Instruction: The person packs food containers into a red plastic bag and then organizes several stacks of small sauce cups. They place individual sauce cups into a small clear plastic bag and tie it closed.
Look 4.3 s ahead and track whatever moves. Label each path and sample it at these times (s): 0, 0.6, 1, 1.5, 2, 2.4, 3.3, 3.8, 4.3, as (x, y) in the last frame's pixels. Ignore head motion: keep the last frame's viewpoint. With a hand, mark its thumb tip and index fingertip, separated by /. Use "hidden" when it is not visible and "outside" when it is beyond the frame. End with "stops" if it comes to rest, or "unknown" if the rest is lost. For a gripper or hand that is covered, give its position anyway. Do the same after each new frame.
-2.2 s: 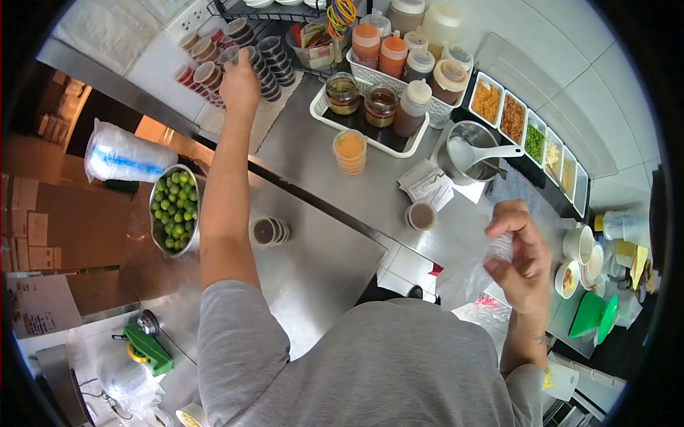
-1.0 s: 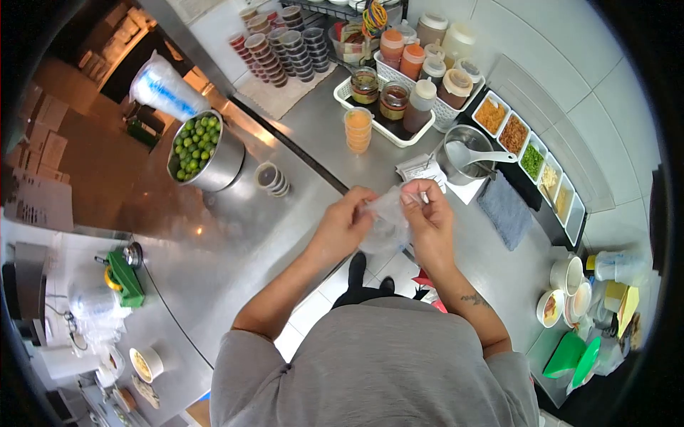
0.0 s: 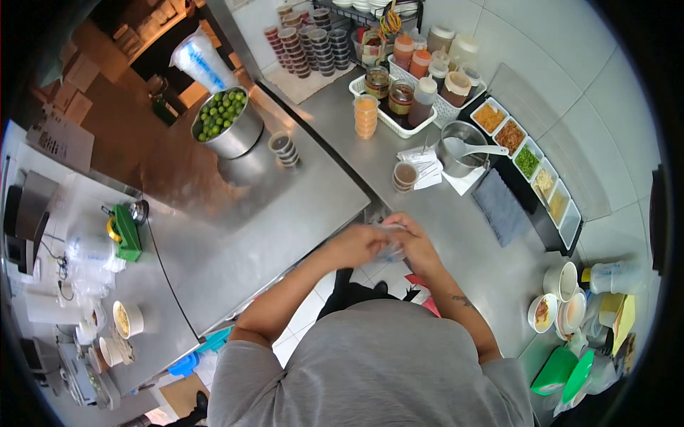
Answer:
small clear plastic bag: (391, 243) (377, 238) (363, 219) (364, 215) (337, 214) (321, 212) (322, 211) (323, 206) (332, 189)
stack of orange sauce cups: (366, 116) (373, 111) (317, 68) (309, 62) stops
blue-printed bundle of plastic bags: (203, 62) (203, 62) (203, 62) (203, 62) (203, 62) (215, 63) (250, 38) (244, 35) (244, 35)
steel pot of limes: (228, 123) (228, 123) (228, 123) (228, 123) (228, 123) (228, 123) (228, 123) (226, 114) (264, 85)
left hand: (375, 244)/(379, 236) (378, 128)/(363, 109) (330, 81)/(308, 73) (320, 75)/(301, 69) (254, 27)/(242, 30) (208, 46)/(199, 35) (246, 19)/(230, 12) (249, 109)/(247, 106) (286, 89)/(285, 85)
right hand: (394, 233)/(387, 226) (391, 229)/(389, 217) (381, 210)/(379, 201) (382, 210)/(382, 202) (347, 204)/(347, 196) (330, 202)/(329, 194) (332, 201)/(332, 195) (347, 191)/(340, 186) (352, 175)/(347, 170)

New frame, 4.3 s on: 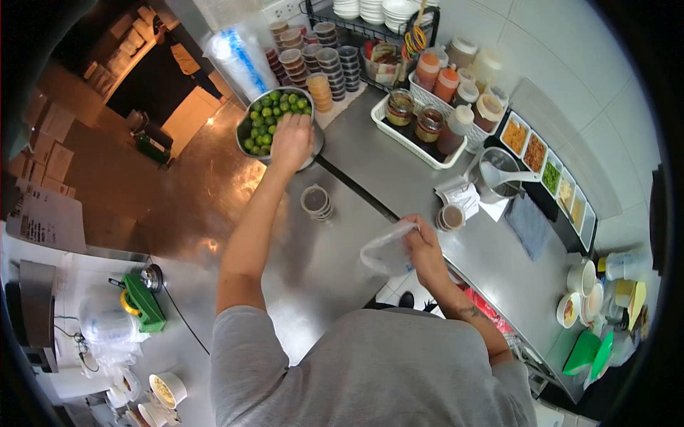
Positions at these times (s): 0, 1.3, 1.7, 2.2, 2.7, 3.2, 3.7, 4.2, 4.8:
small clear plastic bag: (388, 251) (379, 248) (387, 249) (370, 256) (363, 251) (361, 251) (356, 253) (381, 239) (350, 251)
short stack of dark sauce cups: (315, 200) (320, 199) (381, 251) (363, 256) (357, 251) (352, 253) stops
short stack of dark sauce cups: (323, 213) (323, 213) (323, 213) (323, 213) (323, 213) (323, 213) (318, 211) (377, 237) (373, 241)
left hand: (309, 131)/(307, 127) (335, 216)/(328, 183) (377, 261)/(388, 236) (359, 273)/(368, 242) (359, 253)/(360, 245) (349, 258)/(359, 244) (309, 211)/(308, 214) (370, 245)/(375, 233) (426, 236)/(427, 219)
right hand: (408, 234)/(401, 227) (392, 229)/(387, 227) (378, 219)/(370, 216) (356, 226)/(350, 226) (353, 225)/(343, 224) (364, 233)/(355, 218) (375, 245)/(373, 222) (380, 223)/(378, 223) (386, 236)/(383, 230)

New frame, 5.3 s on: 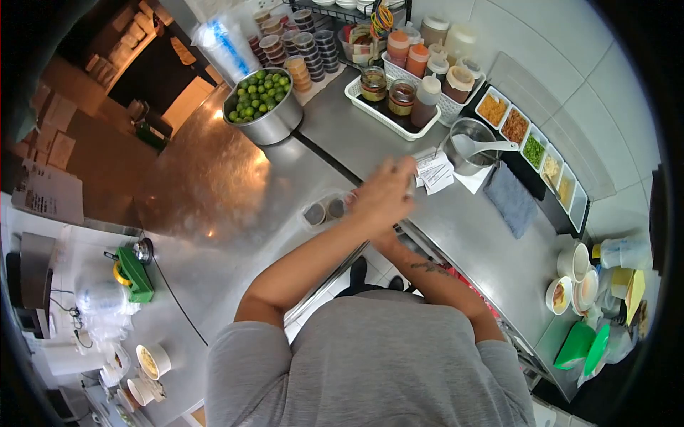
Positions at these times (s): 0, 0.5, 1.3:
small clear plastic bag: (326, 211) (350, 211) (330, 208)
short stack of brown sauce cups: (407, 184) (346, 208) (327, 200)
left hand: (404, 199)/(406, 170) (338, 222)/(347, 188) (322, 220)/(323, 205)
right hand: (351, 200)/(349, 198) (350, 191)/(348, 194) (338, 177)/(337, 178)

